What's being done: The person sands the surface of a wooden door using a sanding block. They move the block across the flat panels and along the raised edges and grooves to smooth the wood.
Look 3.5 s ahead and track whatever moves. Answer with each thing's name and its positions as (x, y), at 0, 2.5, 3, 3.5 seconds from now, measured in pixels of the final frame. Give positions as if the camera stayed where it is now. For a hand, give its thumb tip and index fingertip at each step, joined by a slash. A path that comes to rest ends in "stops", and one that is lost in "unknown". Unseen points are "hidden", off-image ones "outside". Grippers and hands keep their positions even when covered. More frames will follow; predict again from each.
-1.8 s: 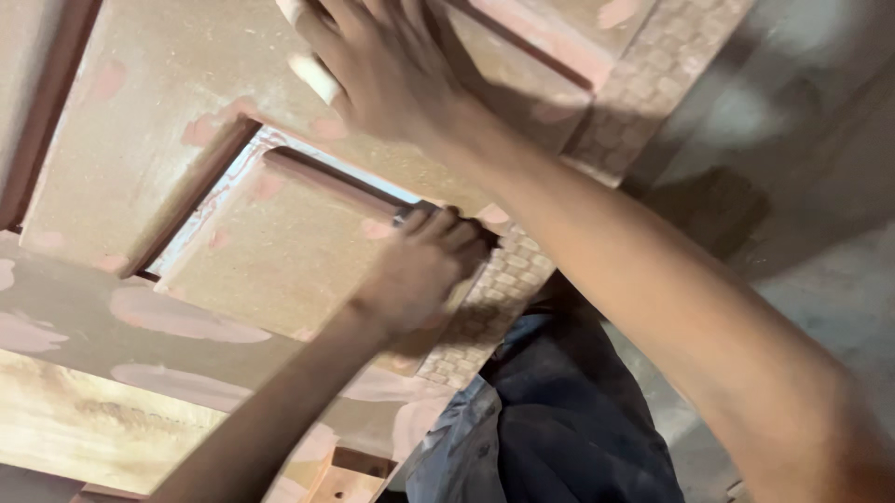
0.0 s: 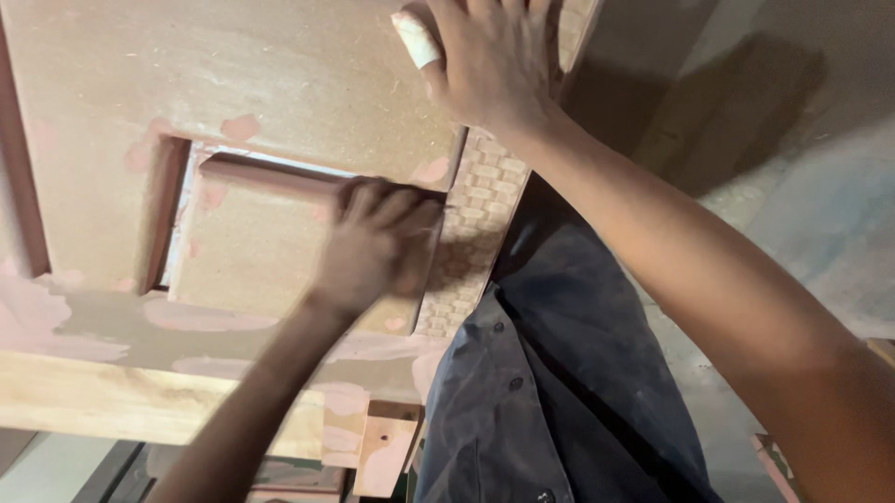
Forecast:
folded gray sandpaper: (394, 196) (254, 174) (240, 174) (287, 188)
left hand: (409, 234)/(427, 209) (335, 218)/(341, 185) (305, 212)/(311, 184) (301, 220)/(300, 188)

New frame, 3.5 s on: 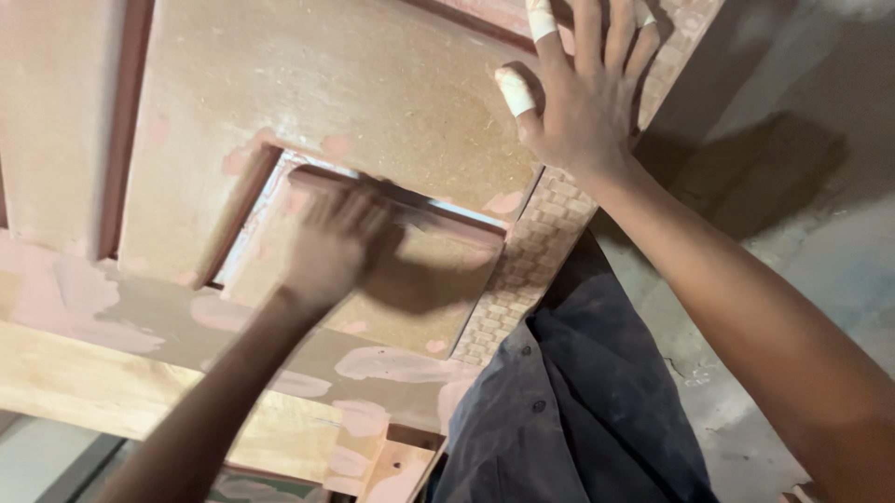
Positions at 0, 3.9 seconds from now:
folded gray sandpaper: (361, 198) (444, 229)
left hand: (368, 229)/(373, 199) (485, 275)/(483, 219)

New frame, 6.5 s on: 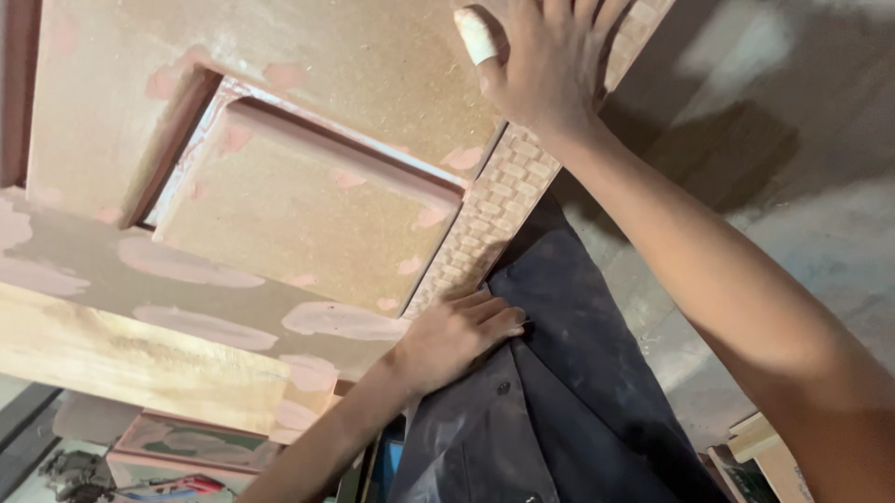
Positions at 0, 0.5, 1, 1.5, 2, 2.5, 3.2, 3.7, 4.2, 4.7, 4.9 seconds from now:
folded gray sandpaper: (381, 214) (419, 275) (452, 182) (443, 223) (443, 216) (323, 177) (278, 165) (257, 139) (265, 143) (204, 144) (234, 64)
left hand: (503, 322)/(506, 307) (383, 245)/(404, 261) (382, 219)/(380, 199) (238, 132)/(201, 97) (252, 136)/(213, 104) (241, 131)/(201, 97) (223, 142)/(200, 116) (225, 145)/(199, 117) (224, 142)/(200, 117) (224, 157)/(188, 129) (208, 152)/(177, 139)
right hand: (499, 47)/outside (469, 220)/(447, 193) (485, 252)/(455, 175) (461, 273)/(437, 180) (451, 244)/(431, 174) (353, 210)/(334, 137) (288, 185)/(252, 111) (291, 166)/(260, 110) (278, 156)/(229, 97) (228, 135)/(188, 110) (249, 109)/(231, 99)

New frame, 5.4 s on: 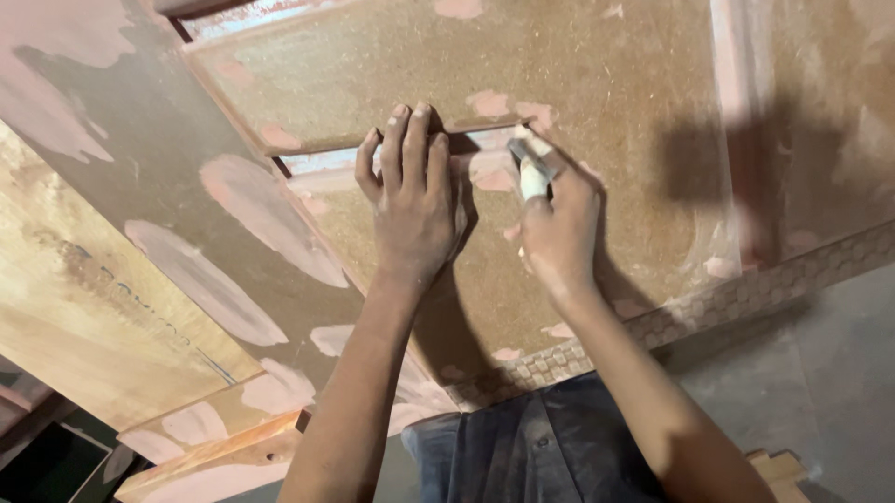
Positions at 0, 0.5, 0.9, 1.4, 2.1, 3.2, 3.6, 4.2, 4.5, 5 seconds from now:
folded gray sandpaper: (531, 156) (569, 158) (505, 142) (509, 179) (518, 197) (542, 203) (558, 217) (555, 350) (608, 354) (680, 353)
left hand: (454, 169)/(438, 134) (456, 159)/(440, 131) (456, 163)/(439, 129) (458, 160)/(442, 131) (460, 161)/(443, 134) (461, 160)/(445, 133) (465, 155)/(450, 125) (489, 199)/(496, 151) (542, 314)/(571, 283) (622, 394)/(613, 340)
right hand: (531, 178)/(518, 140) (556, 199)/(534, 174) (538, 180)/(502, 144) (533, 245)/(536, 177) (506, 250)/(529, 195) (526, 243)/(538, 194) (546, 267)/(553, 217) (573, 368)/(562, 329) (635, 372)/(614, 324) (700, 344)/(694, 312)

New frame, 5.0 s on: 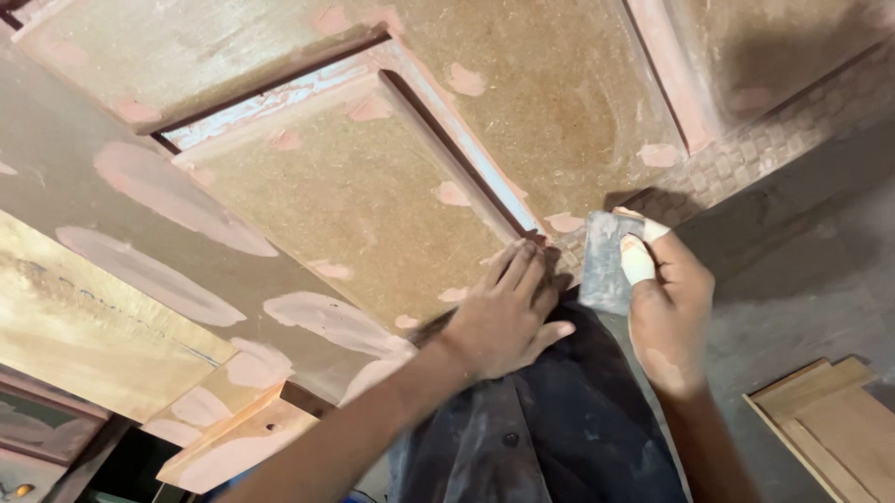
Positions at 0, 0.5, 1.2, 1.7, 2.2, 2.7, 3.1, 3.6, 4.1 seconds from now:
folded gray sandpaper: (610, 261) (513, 223) (371, 81) (372, 84) (384, 90) (369, 67) (369, 166) (370, 271) (370, 360)
left hand: (563, 317)/(555, 264) (457, 259)/(497, 186) (395, 149)/(407, 106) (393, 128)/(396, 107) (393, 132)/(403, 98) (387, 116)/(390, 99) (411, 201)/(448, 149) (434, 230)/(454, 191) (373, 374)/(353, 352)
right hand: (630, 247)/(619, 214) (568, 235)/(576, 200) (672, 109)/(691, 84) (658, 124)/(678, 96) (651, 132)/(669, 99) (639, 130)/(663, 96) (632, 125)/(665, 83) (629, 124)/(659, 83) (601, 138)/(653, 80)

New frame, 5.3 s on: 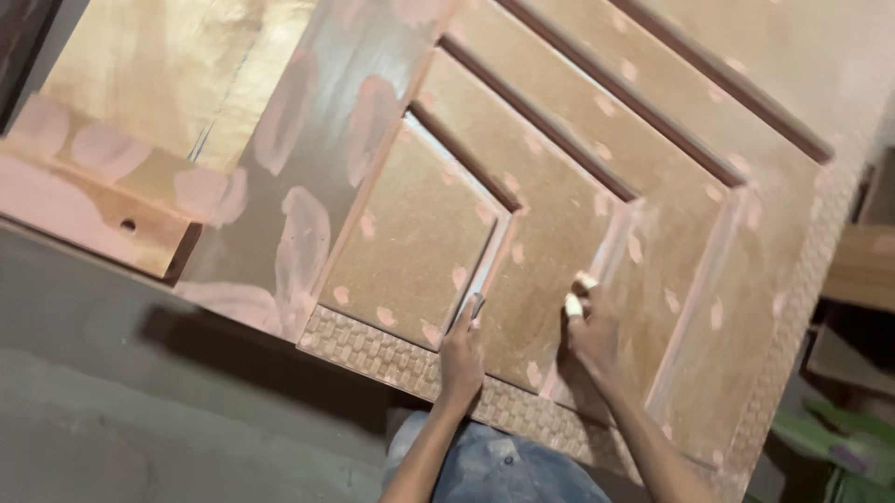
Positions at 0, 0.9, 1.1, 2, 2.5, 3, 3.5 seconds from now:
folded gray sandpaper: (475, 306) (472, 313) (474, 310) (481, 308) (482, 295) (497, 277) (507, 242)
left hand: (476, 324)/(476, 293) (390, 291)/(378, 272) (395, 287)/(379, 267) stops
right hand: (572, 299)/(580, 277) (480, 357)/(451, 344) (479, 363)/(448, 350) (505, 352)/(465, 346) (512, 332)/(465, 332) (529, 297)/(483, 294) (532, 266)/(490, 265)

